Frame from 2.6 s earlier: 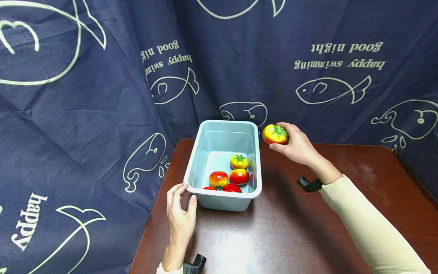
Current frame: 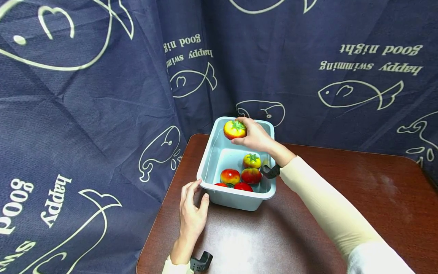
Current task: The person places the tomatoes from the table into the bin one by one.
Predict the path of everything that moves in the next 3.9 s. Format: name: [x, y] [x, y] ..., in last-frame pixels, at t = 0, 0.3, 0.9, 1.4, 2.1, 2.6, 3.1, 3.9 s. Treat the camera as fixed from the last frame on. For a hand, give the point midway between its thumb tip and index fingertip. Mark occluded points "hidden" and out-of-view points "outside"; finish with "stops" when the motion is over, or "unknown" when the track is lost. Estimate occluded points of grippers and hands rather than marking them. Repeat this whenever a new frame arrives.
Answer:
yellow-red tomato with green stem: [235, 130] [227, 134] [224, 143] [220, 147] [224, 164] stops
right hand: [238, 131] [231, 134] [228, 144] [225, 148] [226, 145] [229, 140] [239, 137] unknown

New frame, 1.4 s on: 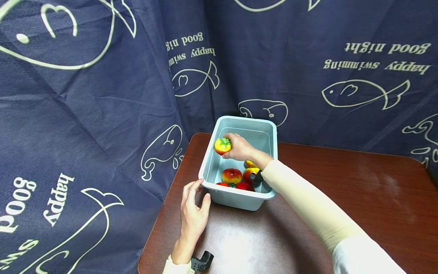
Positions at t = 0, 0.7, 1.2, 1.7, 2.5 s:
yellow-red tomato with green stem: [222, 146] [226, 163] stops
right hand: [227, 147] [228, 145] [231, 139] [242, 136] unknown

